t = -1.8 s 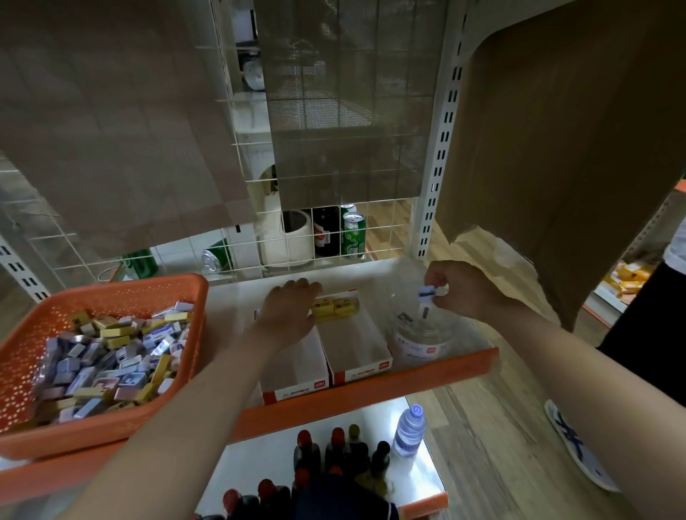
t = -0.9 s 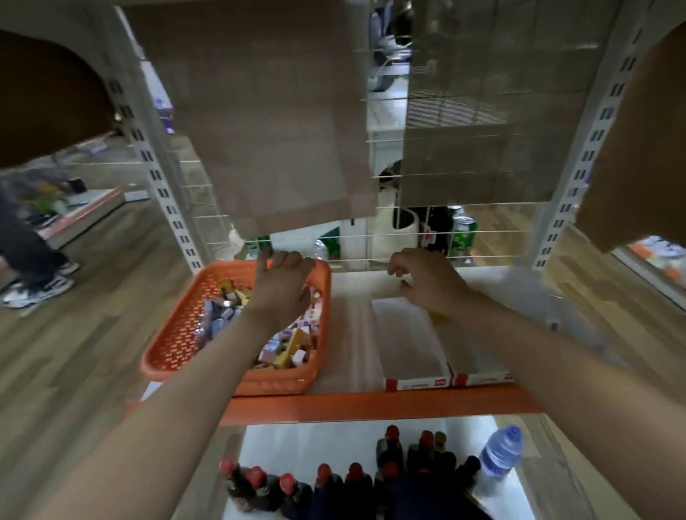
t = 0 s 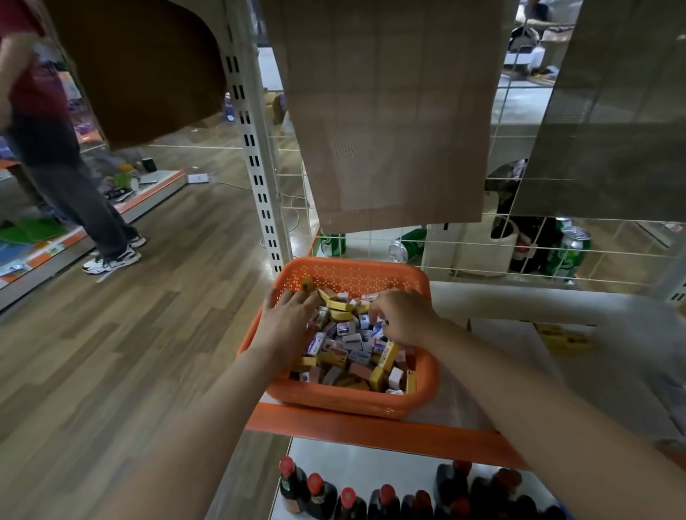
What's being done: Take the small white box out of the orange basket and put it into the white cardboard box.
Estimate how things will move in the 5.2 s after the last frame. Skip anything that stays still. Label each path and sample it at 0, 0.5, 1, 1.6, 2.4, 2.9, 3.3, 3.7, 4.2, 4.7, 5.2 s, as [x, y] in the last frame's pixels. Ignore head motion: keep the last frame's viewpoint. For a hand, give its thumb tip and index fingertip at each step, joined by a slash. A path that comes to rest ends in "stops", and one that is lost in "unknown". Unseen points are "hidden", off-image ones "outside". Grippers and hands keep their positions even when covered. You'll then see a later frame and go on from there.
small white and blue box: hidden hidden [381, 299] [428, 297] [499, 293] [512, 315] [497, 336] [482, 335] [479, 337] [486, 338] [486, 338]
small yellow box: hidden hidden hidden hidden [442, 300] [466, 309] [470, 315] [463, 313] [465, 314] [478, 312] [537, 301]
left hand: [319, 315]/[325, 286] [325, 309]/[331, 290] [338, 304]/[357, 292] [352, 301]/[350, 291] [442, 303]/[443, 285] [465, 312]/[468, 294] [469, 314]/[470, 297] [463, 315]/[464, 299] [464, 315]/[465, 299] [478, 314]/[480, 298] [537, 301]/[537, 290]
right hand: [388, 321]/[371, 317] [379, 321]/[369, 319] [385, 302]/[375, 289] [393, 309]/[381, 293] [487, 306]/[494, 292] [516, 320]/[511, 305] [496, 332]/[500, 324] [486, 336]/[488, 331] [485, 328]/[489, 333] [483, 336]/[487, 319] [522, 326]/[526, 303]

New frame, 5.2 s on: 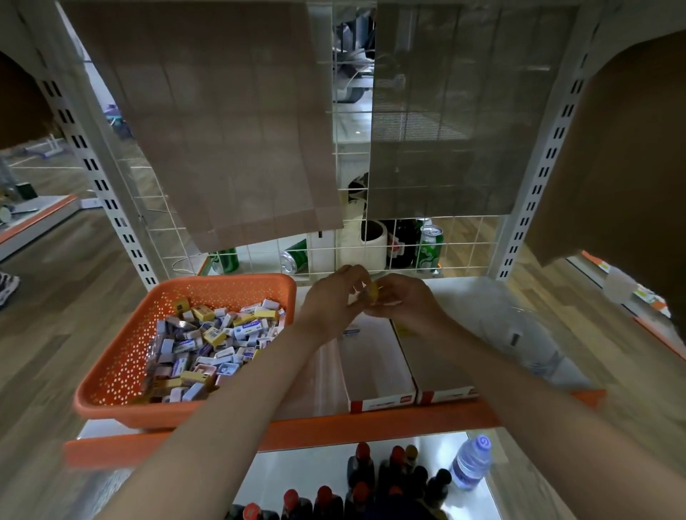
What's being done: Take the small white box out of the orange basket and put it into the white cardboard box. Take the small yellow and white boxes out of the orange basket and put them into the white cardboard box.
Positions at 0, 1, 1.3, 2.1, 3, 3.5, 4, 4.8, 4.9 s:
small yellow box: [371, 293] [427, 296] [428, 314] stops
small yellow box: hidden hidden hidden hidden hidden hidden [208, 331] [249, 312] [251, 309]
left hand: [370, 292]/[370, 283] [389, 323]/[378, 319] [409, 337]/[388, 337] [405, 338]/[390, 342] [253, 295]/[250, 286] [167, 333]/[175, 312] [168, 339]/[182, 317] [171, 333]/[191, 325] [185, 327]/[199, 318]
right hand: [367, 316]/[369, 296] [425, 309]/[427, 292] [444, 308]/[428, 300] [437, 310]/[430, 309] [301, 292]/[291, 287] [215, 328]/[219, 321] [222, 331]/[215, 321] [261, 323]/[250, 307] [264, 320]/[254, 303]

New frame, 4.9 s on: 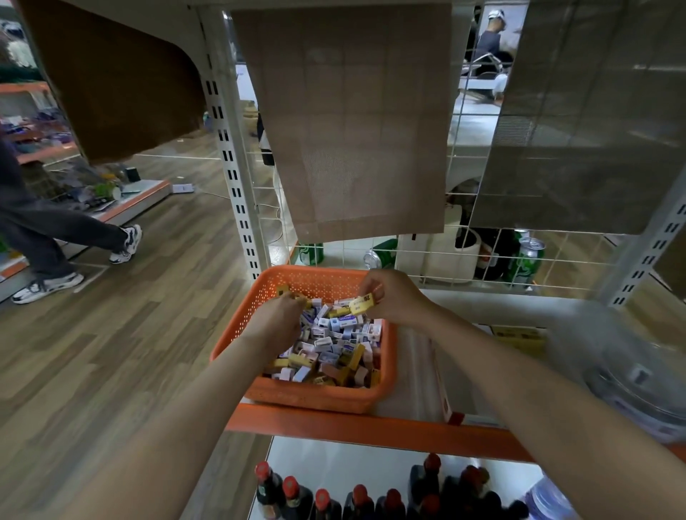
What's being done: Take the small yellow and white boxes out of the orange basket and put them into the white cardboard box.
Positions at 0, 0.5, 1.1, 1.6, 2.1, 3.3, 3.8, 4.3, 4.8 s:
small yellow box: [362, 303] [441, 298] [548, 328] [513, 351] [509, 359] hidden [521, 359] [521, 359] hidden
small white and blue box: hidden hidden hidden hidden hidden [484, 332] [648, 337] hidden hidden
left hand: [295, 312]/[305, 305] [370, 312]/[374, 304] [455, 323]/[458, 314] [453, 331]/[457, 315] [447, 337]/[453, 321] [484, 340]/[499, 277] [462, 341]/[460, 325] [469, 341]/[468, 324] [342, 306]/[347, 292]
right hand: [368, 316]/[360, 298] [431, 303]/[424, 291] [550, 340]/[539, 331] [516, 357]/[516, 350] [509, 359]/[502, 336] [486, 342]/[488, 330] [653, 357]/[654, 342] [652, 361]/[651, 343] [393, 316]/[383, 305]

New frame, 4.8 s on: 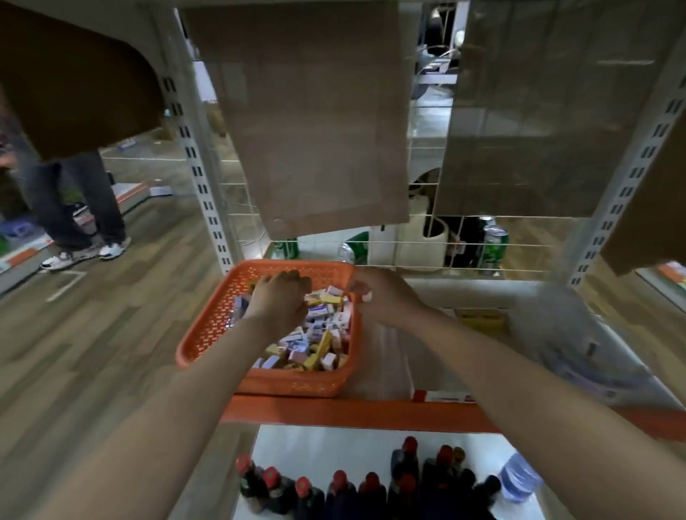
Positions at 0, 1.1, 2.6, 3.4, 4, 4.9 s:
small white and blue box: hidden [315, 299] [438, 317] [413, 319] stops
small white and blue box: hidden hidden [383, 298] [383, 295] [394, 301] [451, 299]
left hand: [308, 295]/[313, 282] [267, 316]/[276, 311] [377, 293]/[380, 283] [378, 291]/[384, 282] [381, 304]/[385, 297] [402, 298]/[408, 272]
right hand: [357, 302]/[348, 292] [318, 299]/[313, 295] [430, 321]/[438, 315] [412, 320]/[423, 319] [399, 314]/[399, 295] [440, 306]/[442, 296]

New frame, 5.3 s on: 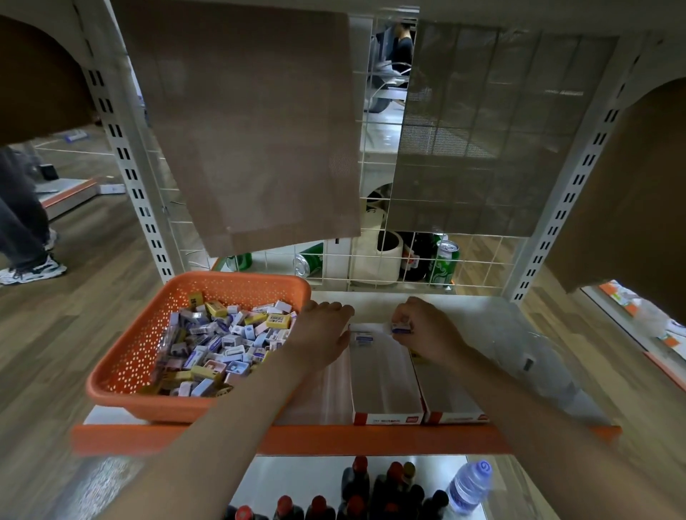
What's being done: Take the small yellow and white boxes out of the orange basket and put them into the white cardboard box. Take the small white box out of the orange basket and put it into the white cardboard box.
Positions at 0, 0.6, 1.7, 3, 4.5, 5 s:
small white and blue box: [402, 328] [387, 339] hidden hidden hidden [387, 340]
small yellow box: hidden hidden hidden [263, 353] [323, 324] [433, 316]
small white and blue box: hidden hidden hidden hidden [271, 328] [345, 324]
left hand: [350, 324]/[353, 307] [351, 342]/[350, 333] [296, 305]/[299, 285] [181, 355]/[209, 352] [270, 337]/[278, 316] [339, 326]/[350, 314]
right hand: [392, 332]/[394, 320] [383, 332]/[382, 326] [325, 309]/[323, 304] [272, 357]/[254, 345] [311, 337]/[311, 321] [425, 320]/[427, 310]

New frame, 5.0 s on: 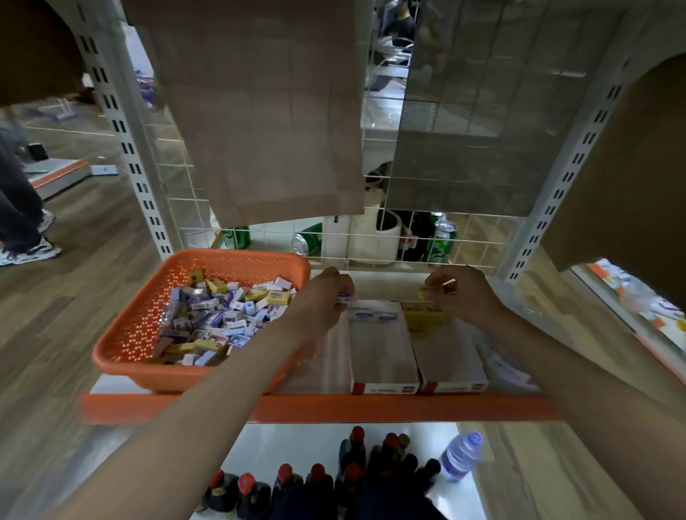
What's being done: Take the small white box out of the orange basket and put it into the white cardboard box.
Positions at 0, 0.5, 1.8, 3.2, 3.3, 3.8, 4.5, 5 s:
small yellow box: [431, 292] [421, 316] [418, 320] hidden hidden hidden hidden hidden
small white and blue box: [345, 299] [364, 307] [362, 314] [393, 304] [391, 306] [384, 310] hidden hidden
left hand: [339, 301]/[349, 289] [360, 307]/[368, 299] [360, 312]/[366, 303] [350, 320]/[345, 312] [346, 324]/[345, 318] [348, 323]/[346, 316] [336, 285]/[344, 263] [194, 301]/[201, 269]
right hand: [423, 295]/[425, 286] [418, 321]/[415, 306] [423, 326]/[413, 311] [392, 313]/[390, 300] [393, 313]/[390, 301] [393, 310]/[386, 308] [367, 285]/[361, 276] [264, 319]/[266, 316]

